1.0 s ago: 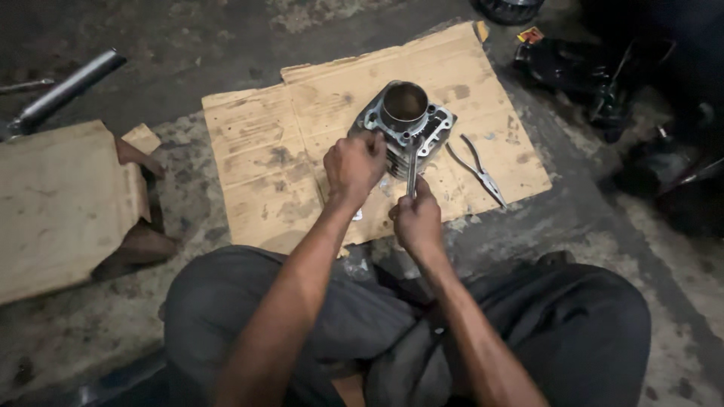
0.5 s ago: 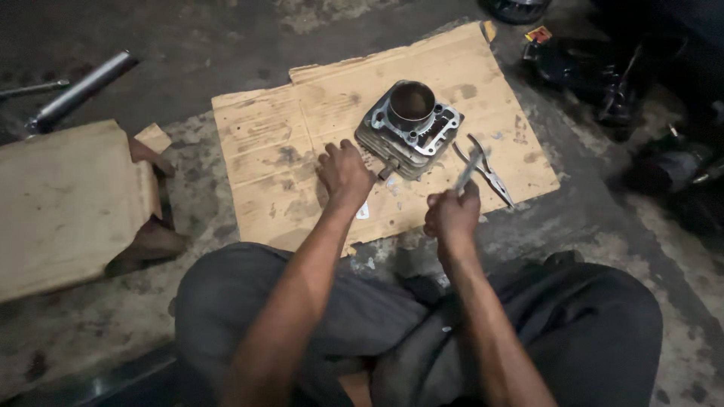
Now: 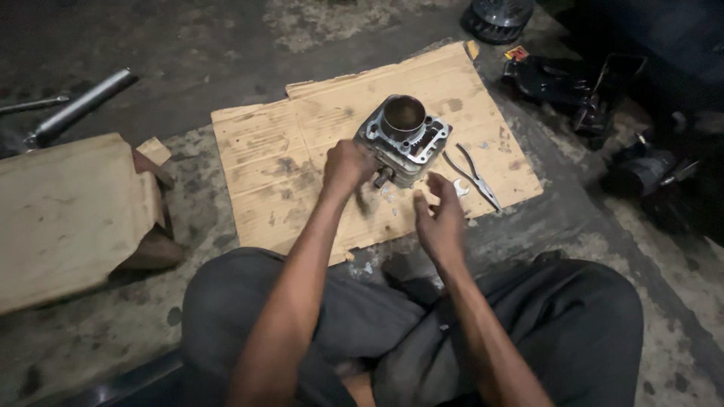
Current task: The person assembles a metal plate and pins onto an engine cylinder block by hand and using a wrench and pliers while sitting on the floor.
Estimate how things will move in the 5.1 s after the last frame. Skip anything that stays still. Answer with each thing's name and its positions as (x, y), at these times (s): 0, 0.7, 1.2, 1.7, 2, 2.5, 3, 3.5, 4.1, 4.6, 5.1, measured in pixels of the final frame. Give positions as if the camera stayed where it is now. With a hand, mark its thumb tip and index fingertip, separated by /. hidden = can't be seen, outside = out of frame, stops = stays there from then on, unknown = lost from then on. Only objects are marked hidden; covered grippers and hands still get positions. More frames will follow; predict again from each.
engine cylinder block: (403, 139) (403, 139) (403, 139) (403, 139) (410, 139) (380, 137) (365, 138) stops
small flat metal plate: (364, 197) (426, 171) (425, 165) (429, 164) (431, 164) (431, 153) (405, 161) (399, 165) (402, 157) (395, 168) (392, 160)
left hand: (373, 162)/(369, 163) (510, 189)/(517, 160) (524, 226)/(526, 185) (468, 154)/(457, 99) (420, 142)/(408, 89) (392, 136)/(361, 102) (369, 141)/(324, 104) (353, 149)/(319, 142) (367, 152)/(337, 140) (364, 150)/(334, 136) (376, 151)/(368, 151)
right hand: (420, 194)/(439, 174) (424, 173)/(423, 153) (419, 170)/(418, 157) (419, 170)/(420, 158) (424, 170)/(424, 153) (423, 160)/(420, 142) (399, 167)/(395, 155) (392, 170)/(387, 158) (395, 164)/(394, 155) (387, 171)/(389, 157) (392, 170)/(400, 152)

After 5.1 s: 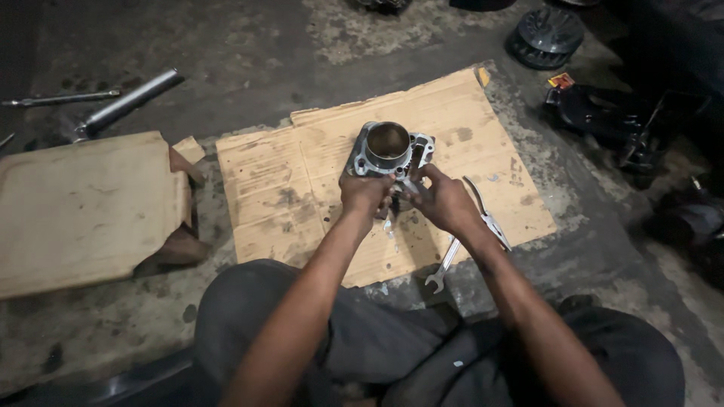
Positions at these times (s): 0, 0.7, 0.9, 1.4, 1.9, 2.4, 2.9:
left hand: (394, 175)/(385, 174) (395, 179)/(392, 188) (395, 179)/(395, 184) (395, 180)/(394, 186) (393, 180)/(389, 186) stops

